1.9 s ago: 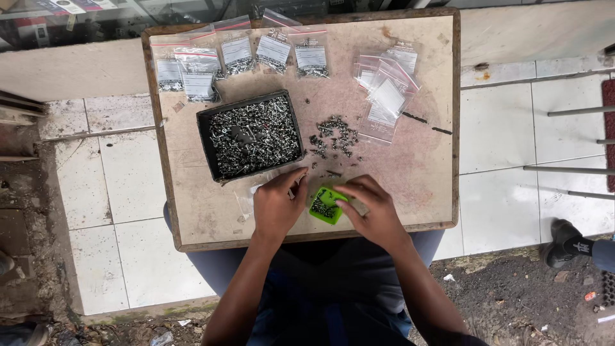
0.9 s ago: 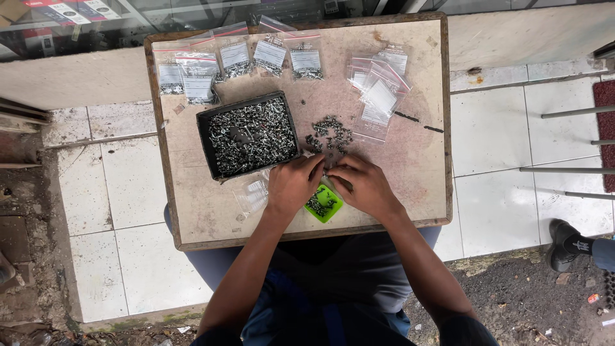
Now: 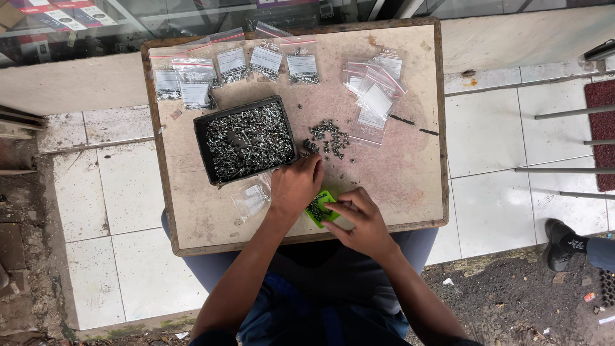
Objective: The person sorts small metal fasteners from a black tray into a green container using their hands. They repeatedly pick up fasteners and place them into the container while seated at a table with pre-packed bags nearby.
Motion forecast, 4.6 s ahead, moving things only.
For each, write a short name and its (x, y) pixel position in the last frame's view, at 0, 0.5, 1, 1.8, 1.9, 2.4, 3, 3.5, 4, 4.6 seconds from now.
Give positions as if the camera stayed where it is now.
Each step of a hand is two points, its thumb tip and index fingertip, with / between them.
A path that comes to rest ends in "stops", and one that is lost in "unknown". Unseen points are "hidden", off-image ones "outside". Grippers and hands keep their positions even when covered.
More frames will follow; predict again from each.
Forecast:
left hand: (316, 164)/(318, 160) (321, 166)/(323, 164) (320, 174)/(322, 171) (322, 214)/(313, 216) (312, 206)/(312, 203) (313, 179)/(315, 175) (303, 175)/(303, 172) (306, 173)/(306, 168) (305, 173)/(305, 169) (301, 173)/(301, 171)
right hand: (323, 218)/(323, 204) (318, 210)/(323, 206) (322, 209)/(325, 203) (342, 177)/(341, 171) (334, 171)/(333, 167) (329, 179)/(326, 174) (318, 153)/(313, 150) (315, 152)/(310, 153) (312, 154)/(315, 150) (325, 148)/(324, 146)

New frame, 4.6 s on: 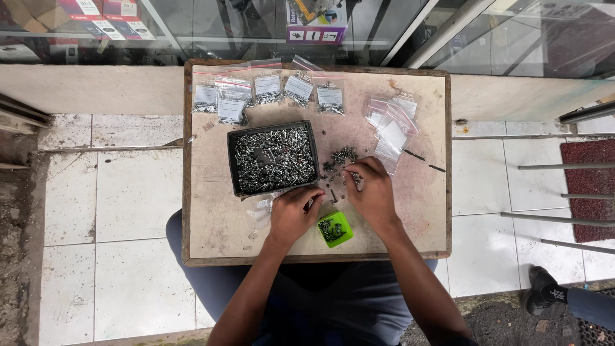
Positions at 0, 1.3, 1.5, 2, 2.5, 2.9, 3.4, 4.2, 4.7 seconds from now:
left hand: (322, 194)/(323, 192) (321, 197)/(322, 195) (320, 200)/(322, 199) (320, 218)/(321, 213) (320, 196)/(320, 194) (321, 198)/(321, 195) (345, 247)/(337, 221) (324, 193)/(328, 188) (327, 194)/(328, 189)
right hand: (346, 173)/(346, 171) (335, 172)/(335, 169) (335, 171)/(335, 169) (349, 231)/(348, 226) (335, 181)/(335, 177) (343, 179)/(342, 177) (357, 216)/(355, 207) (346, 195)/(343, 193) (354, 219)/(351, 214)

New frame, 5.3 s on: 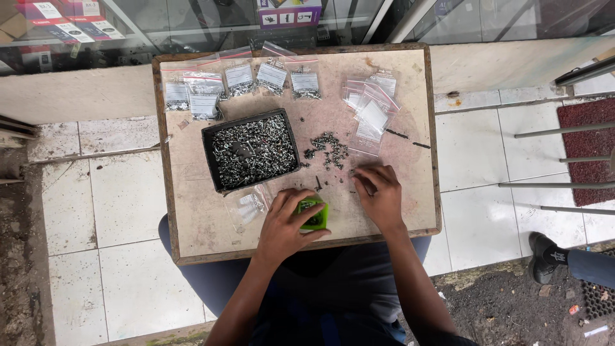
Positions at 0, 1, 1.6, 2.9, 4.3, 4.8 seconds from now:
small green plastic container: (311, 214) (309, 200) stops
left hand: (329, 226)/(324, 206) (329, 204)/(321, 189) (326, 203)/(320, 191) (309, 190)/(310, 187) (302, 191)/(303, 184) (318, 205)/(316, 201)
right hand: (354, 176)/(355, 168) (341, 142)/(334, 138) (328, 133)/(322, 128) (334, 154)/(329, 150) (316, 146)/(312, 140) (320, 204)/(318, 204)

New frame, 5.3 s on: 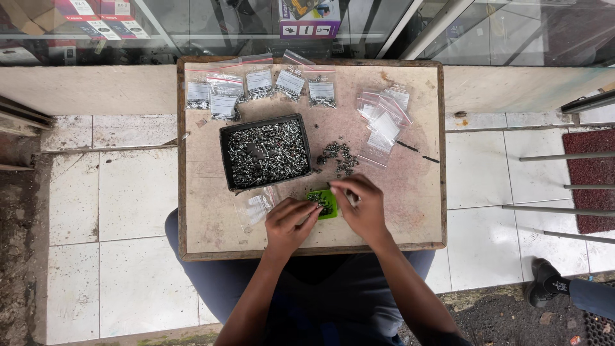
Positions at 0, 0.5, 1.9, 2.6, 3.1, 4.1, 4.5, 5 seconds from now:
left hand: (319, 207)/(319, 206) (322, 204)/(319, 202) (322, 203)/(320, 195) (311, 195)/(313, 191) (309, 195)/(310, 191) (320, 200)/(320, 203) stops
right hand: (334, 187)/(329, 182) (324, 171)/(322, 170) (337, 190)/(335, 186) (341, 168)/(338, 162) (341, 171)/(339, 166) (364, 166)/(360, 160) (355, 165)/(353, 159) (353, 168)/(352, 163)

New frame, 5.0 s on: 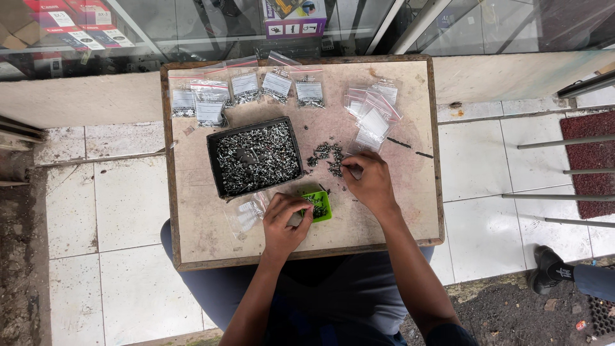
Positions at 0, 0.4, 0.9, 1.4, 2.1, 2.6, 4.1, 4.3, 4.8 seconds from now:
left hand: (311, 204)/(313, 205) (311, 204)/(313, 204) (308, 209)/(305, 207) (311, 213)/(309, 204) (315, 215)/(312, 209) (331, 183)/(332, 181) (330, 181)/(330, 179) (331, 180)/(332, 179) (304, 206)/(307, 205)
right hand: (344, 168)/(342, 163) (349, 166)/(346, 164) (334, 210)/(328, 205) (342, 171)/(338, 163) (340, 172)/(336, 169) (339, 173)/(338, 169) (371, 182)/(371, 179) (373, 182)/(370, 179) (357, 216)/(356, 215)

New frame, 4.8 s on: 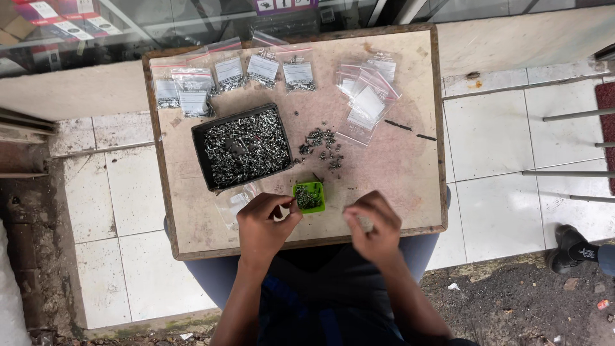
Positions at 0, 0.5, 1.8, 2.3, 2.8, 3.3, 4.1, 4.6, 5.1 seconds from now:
left hand: (290, 201)/(293, 199) (298, 201)/(294, 201) (288, 176)/(291, 169) (295, 175)/(301, 168) (297, 168)/(303, 164) (299, 204)/(302, 200) (324, 181)/(325, 177) (310, 179)/(318, 172) (297, 185)/(303, 180)
right hand: (345, 211)/(344, 209) (338, 172)/(329, 167) (329, 169)/(321, 171) (322, 172)/(320, 173) (324, 212)/(321, 208) (339, 203)/(334, 198) (336, 199)/(330, 194) (328, 188)/(323, 182) (342, 186)/(335, 186)

